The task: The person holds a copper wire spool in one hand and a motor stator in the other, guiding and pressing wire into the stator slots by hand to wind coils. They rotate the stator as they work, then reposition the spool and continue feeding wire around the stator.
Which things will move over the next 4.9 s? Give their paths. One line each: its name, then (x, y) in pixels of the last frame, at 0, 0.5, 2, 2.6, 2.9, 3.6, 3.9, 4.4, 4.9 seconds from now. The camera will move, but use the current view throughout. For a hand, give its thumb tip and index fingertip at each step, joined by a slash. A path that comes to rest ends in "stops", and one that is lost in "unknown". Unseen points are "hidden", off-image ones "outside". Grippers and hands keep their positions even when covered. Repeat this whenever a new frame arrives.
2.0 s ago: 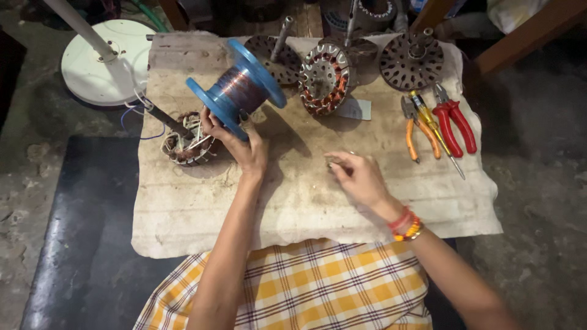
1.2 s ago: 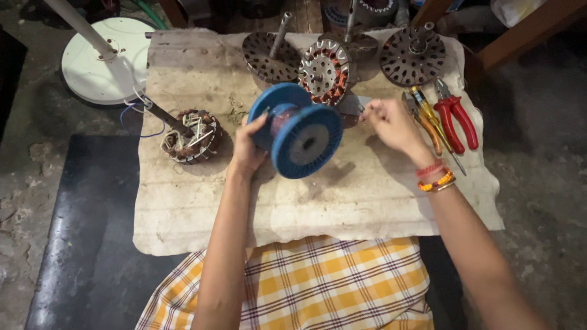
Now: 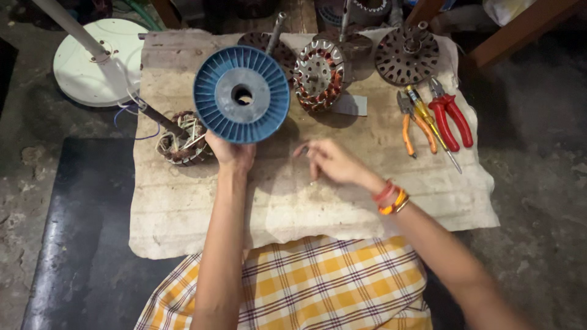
blue spool of copper wire: (241, 97) (271, 135) (238, 99) (289, 129) (294, 125) (262, 98) (256, 111) (231, 114) (231, 114)
left hand: (212, 106)/(225, 86) (235, 111)/(252, 105) (211, 107)/(230, 88) (267, 119)/(272, 112) (277, 125)/(273, 101) (220, 108)/(238, 92) (213, 113)/(238, 96) (216, 102)/(242, 88) (217, 102)/(241, 87)
right hand: (311, 152)/(295, 154) (351, 89)/(349, 101) (343, 139)/(334, 138) (386, 75)/(380, 79) (344, 79)/(337, 84) (292, 163)/(276, 147) (319, 148)/(300, 142) (362, 111)/(354, 103) (412, 72)/(407, 68)

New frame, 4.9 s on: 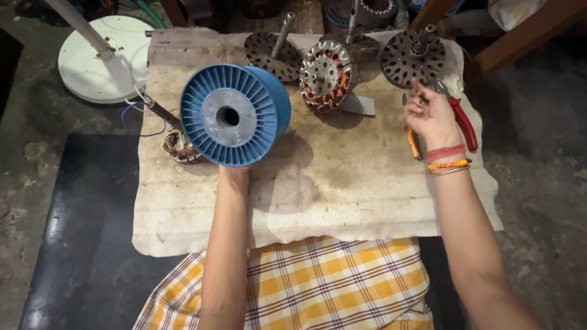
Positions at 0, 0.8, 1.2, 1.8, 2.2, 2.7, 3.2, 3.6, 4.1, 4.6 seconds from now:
blue spool of copper wire: (235, 114) (255, 104) (262, 111) (294, 125) (276, 108) (258, 107) (294, 132) (296, 128) (287, 117) (258, 96)
left hand: (221, 101)/(245, 86) (219, 105)/(236, 87) (220, 107)/(241, 91) (270, 118)/(274, 107) (245, 106)/(259, 105) (214, 105)/(234, 89) (256, 112)/(268, 103) (280, 125)/(282, 105) (283, 138)/(269, 105) (259, 117)/(230, 104)
right hand: (415, 75)/(411, 71) (366, 108)/(354, 89) (311, 141)/(309, 151) (326, 99)/(324, 103) (285, 157)/(273, 138) (300, 154)/(287, 150) (340, 100)/(328, 93) (338, 111)/(322, 99) (320, 116)/(309, 95) (296, 137)/(284, 101)

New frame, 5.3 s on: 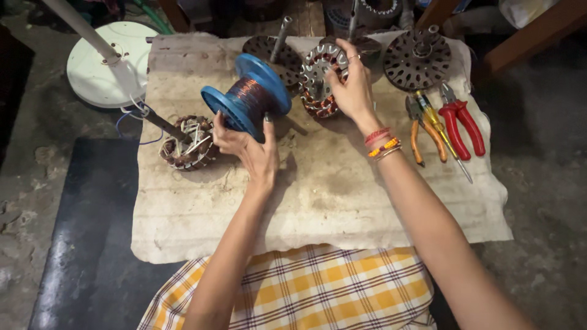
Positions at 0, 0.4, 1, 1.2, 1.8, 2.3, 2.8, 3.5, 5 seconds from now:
partly wound stator with white slot liners: (324, 81) (333, 91) (351, 109) (353, 109) (352, 108) (350, 108) (350, 108) (352, 108) (345, 112)
left hand: (269, 118)/(216, 114) (317, 145)/(316, 124) (313, 133)/(317, 128) (315, 131)/(316, 128) (298, 115)/(298, 112) (305, 125)/(307, 115) (293, 108)/(293, 93) (320, 101)/(320, 96) (308, 107)/(310, 101)
right hand: (329, 65)/(342, 27) (344, 90)/(358, 49) (362, 106)/(371, 68) (357, 90)/(375, 72) (383, 92)/(386, 62) (371, 81)/(371, 72) (374, 77)/(370, 76) (375, 78)/(372, 77) (337, 79)/(340, 80)

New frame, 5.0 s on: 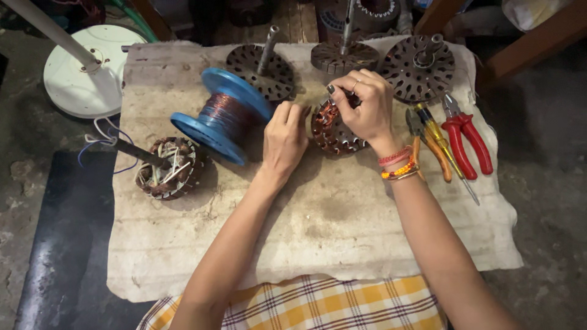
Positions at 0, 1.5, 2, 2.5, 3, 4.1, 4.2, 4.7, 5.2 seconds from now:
left hand: (302, 115)/(304, 109) (324, 145)/(313, 93) (308, 125)/(285, 81) (297, 125)/(281, 91) (304, 129)/(297, 104) (319, 127)/(312, 99) (318, 124)/(313, 99) (310, 116)/(306, 114) (301, 115)/(297, 118)
right hand: (332, 87)/(335, 87) (334, 104)/(333, 89) (335, 104)/(334, 89) (324, 112)/(333, 90) (323, 100)/(332, 90) (331, 92)/(334, 89) (330, 93)/(334, 88) (333, 100)/(334, 90) (335, 90)/(332, 88)

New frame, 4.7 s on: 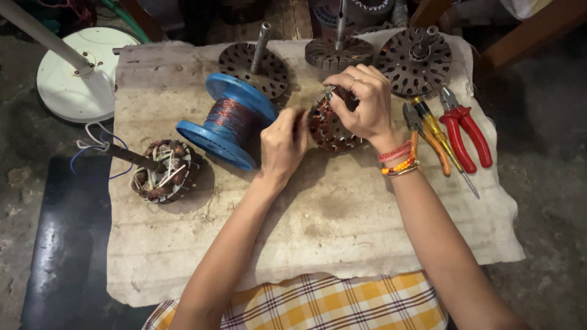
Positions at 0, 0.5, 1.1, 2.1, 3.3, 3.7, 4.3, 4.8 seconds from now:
left hand: (306, 113)/(302, 111) (298, 113)/(293, 116) (304, 115)/(307, 93) (301, 117)/(275, 80) (297, 128)/(289, 89) (298, 131)/(288, 91) (295, 124)/(275, 84) (303, 116)/(298, 118)
right hand: (330, 96)/(330, 86) (331, 86)/(328, 85) (333, 86)/(330, 83) (334, 86)/(329, 83) (324, 104)/(329, 87) (322, 90)/(328, 86) (333, 78)/(337, 80) (340, 72)/(343, 73)

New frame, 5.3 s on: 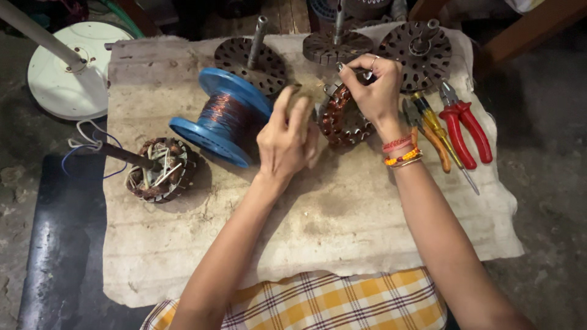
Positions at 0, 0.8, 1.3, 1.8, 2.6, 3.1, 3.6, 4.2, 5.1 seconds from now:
left hand: (309, 120)/(307, 96) (310, 124)/(302, 78) (313, 120)/(265, 77) (308, 140)/(265, 85) (286, 128)/(266, 93) (319, 127)/(322, 91) (304, 125)/(307, 85) (299, 117)/(292, 82) (302, 125)/(287, 94)
right hand: (343, 68)/(346, 67) (337, 78)/(338, 76) (349, 69)/(339, 74) (335, 87)/(339, 77) (330, 79)/(337, 75) (326, 81)/(331, 77) (325, 88)/(330, 79) (329, 84)/(334, 78) (327, 83)/(332, 78)

